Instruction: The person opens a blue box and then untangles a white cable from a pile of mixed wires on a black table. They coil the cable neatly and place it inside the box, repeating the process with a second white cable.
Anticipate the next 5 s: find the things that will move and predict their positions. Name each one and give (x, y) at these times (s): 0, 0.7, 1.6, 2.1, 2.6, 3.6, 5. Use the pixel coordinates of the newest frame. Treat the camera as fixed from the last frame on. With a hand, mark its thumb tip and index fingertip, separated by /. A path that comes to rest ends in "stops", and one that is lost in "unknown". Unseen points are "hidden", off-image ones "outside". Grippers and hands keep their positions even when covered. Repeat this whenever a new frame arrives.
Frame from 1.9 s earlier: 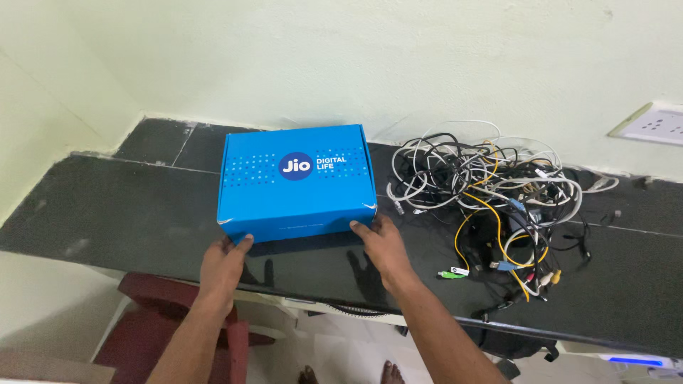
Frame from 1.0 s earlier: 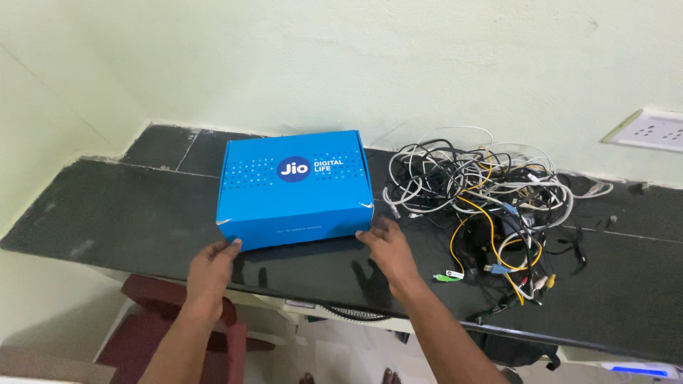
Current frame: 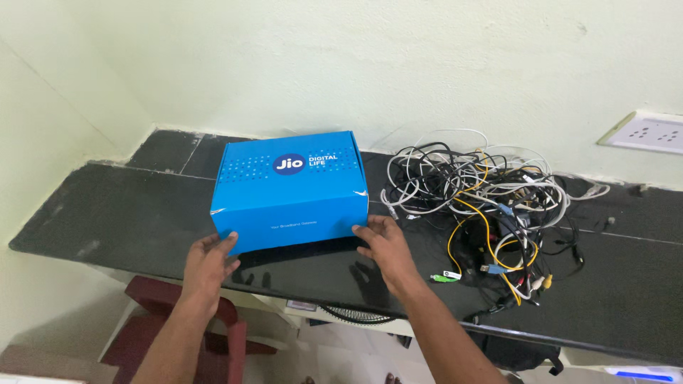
blue Jio cardboard box: (290, 195) (290, 194) (288, 193) (286, 195) (285, 190) (292, 178) (289, 175)
left hand: (234, 235)/(216, 238) (232, 239)/(214, 234) (231, 235)/(215, 232) (225, 239)/(207, 229) (212, 233)/(199, 218) (210, 189)/(209, 179) (224, 206)/(213, 169)
right hand: (358, 227)/(366, 220) (357, 230)/(368, 209) (358, 225)/(362, 209) (365, 235)/(365, 203) (357, 218)/(365, 180) (364, 153)/(365, 142) (344, 153)/(355, 117)

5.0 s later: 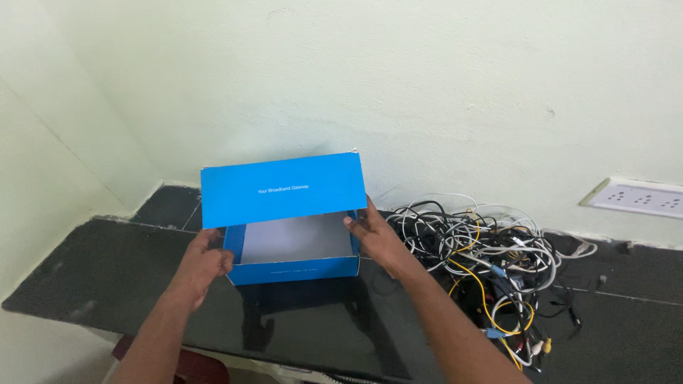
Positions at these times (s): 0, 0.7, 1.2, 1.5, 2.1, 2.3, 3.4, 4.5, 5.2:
blue Jio cardboard box: (292, 235) (303, 261) (311, 265) (315, 274) (309, 270) (303, 269) (284, 281) (283, 278) (273, 260)
left hand: (229, 264)/(222, 227) (239, 293)/(218, 249) (232, 284)/(204, 246) (227, 282)/(194, 246) (210, 260)/(185, 224) (203, 257)/(178, 222) (176, 279)/(137, 253) (208, 287)/(210, 301) (212, 285)/(206, 300)
right hand: (344, 217)/(355, 184) (359, 251)/(364, 202) (365, 246)/(370, 197) (363, 235)/(367, 184) (342, 203)/(346, 162) (335, 202)/(335, 160) (298, 213)/(291, 166) (361, 239)/(352, 229) (338, 228)/(334, 205)

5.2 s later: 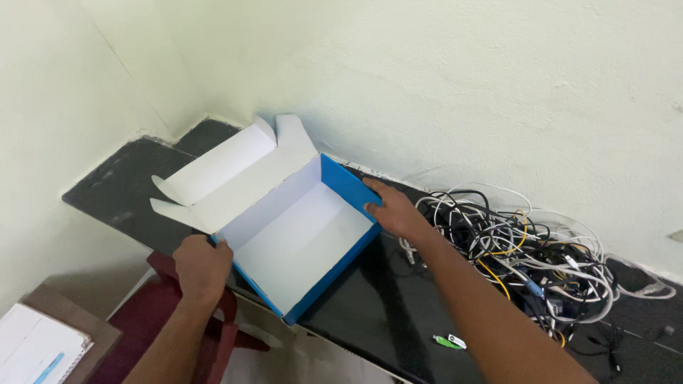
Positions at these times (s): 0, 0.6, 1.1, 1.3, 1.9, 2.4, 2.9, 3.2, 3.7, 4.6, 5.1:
white USB cable: hidden hidden hidden hidden hidden hidden hidden hidden (560, 241) (567, 229) (548, 234)
left hand: (226, 240)/(219, 254) (327, 217)/(305, 183) (438, 247)/(438, 223) (469, 266)/(472, 250) (490, 302)/(495, 298) (465, 329)/(473, 325) (474, 312)/(490, 291) (488, 288)/(499, 264) (510, 279)/(514, 256) (534, 237)/(531, 230) (508, 268)/(510, 262)
right hand: (366, 206)/(366, 180) (425, 210)/(420, 187) (535, 235)/(522, 221) (559, 254)/(546, 236) (564, 297)/(554, 287) (527, 341)/(523, 330) (587, 335)/(592, 317) (605, 311)/(606, 295) (582, 300)/(583, 284) (624, 261)/(616, 244) (602, 257)/(590, 254)

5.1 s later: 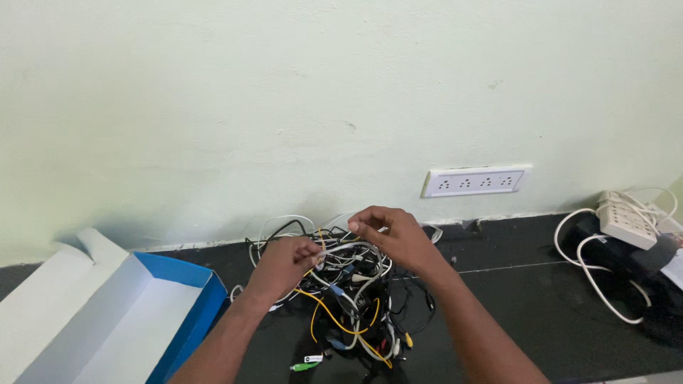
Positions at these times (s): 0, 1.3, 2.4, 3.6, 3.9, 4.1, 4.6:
white USB cable: (337, 222) (300, 201) (301, 155) (297, 157) (314, 157) (302, 148) (326, 161)
left hand: (318, 261)/(320, 255) (280, 225)/(275, 199) (261, 186)/(265, 185) (265, 177)/(287, 184) (300, 209)/(306, 208) (273, 173)/(274, 168) (285, 163)/(290, 155)
right hand: (352, 227)/(353, 227) (314, 201)/(312, 198) (324, 222)/(325, 204) (305, 158)/(305, 159) (309, 116)/(315, 101) (317, 148)/(326, 133) (289, 195)/(302, 129)

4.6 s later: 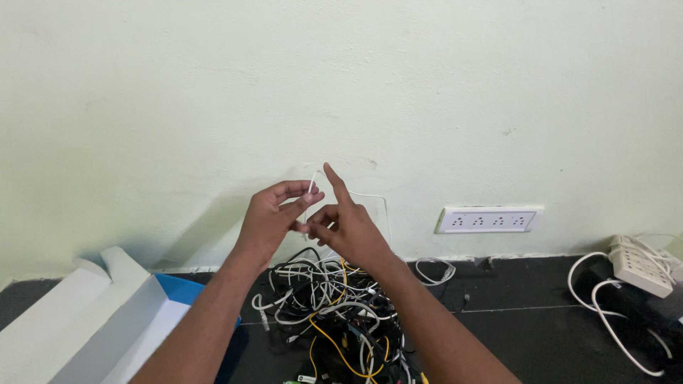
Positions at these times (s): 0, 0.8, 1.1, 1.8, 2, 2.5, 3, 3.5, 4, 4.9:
white USB cable: (347, 195) (353, 188) (372, 174) (345, 216) (354, 201) (371, 165) (395, 184) (340, 213) (339, 246) (262, 308)
left hand: (310, 197)/(314, 189) (360, 251)/(319, 191) (371, 250)/(340, 186) (344, 174)/(345, 177) (349, 167)/(350, 168) (348, 251)/(360, 244) (311, 226)/(319, 233) (319, 208)/(331, 212) (332, 264)/(338, 262) (215, 296)/(236, 289)
right hand: (312, 227)/(327, 165) (417, 181)/(406, 166) (467, 157)/(469, 148) (388, 218)/(383, 211) (357, 222)/(352, 214) (375, 185)/(361, 182) (404, 197)/(399, 191) (345, 244)/(338, 247) (348, 238)/(347, 246) (277, 313)/(279, 286)

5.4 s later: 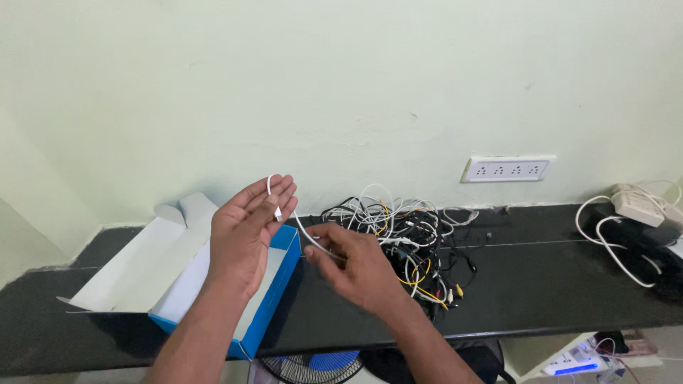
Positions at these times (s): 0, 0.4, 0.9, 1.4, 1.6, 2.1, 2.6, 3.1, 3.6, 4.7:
white USB cable: (309, 237) (326, 227) (357, 211) (364, 215) (379, 201) (365, 225) (390, 261) (386, 249) (362, 229) (370, 238)
left hand: (271, 198)/(275, 181) (309, 223)/(320, 207) (338, 204)/(356, 217) (349, 199)/(368, 230) (359, 229)/(377, 235) (343, 209)/(343, 176) (357, 232)/(367, 218) (369, 227)/(390, 228) (334, 202)/(354, 191) (347, 208)/(361, 216)
right hand: (314, 253)/(312, 241) (330, 228)/(333, 220) (360, 208)/(350, 198) (376, 209)/(364, 204) (405, 185)/(394, 177) (376, 234)/(363, 221) (376, 243)/(367, 238) (390, 207)/(378, 203) (362, 225)/(348, 237) (366, 232)/(364, 224)

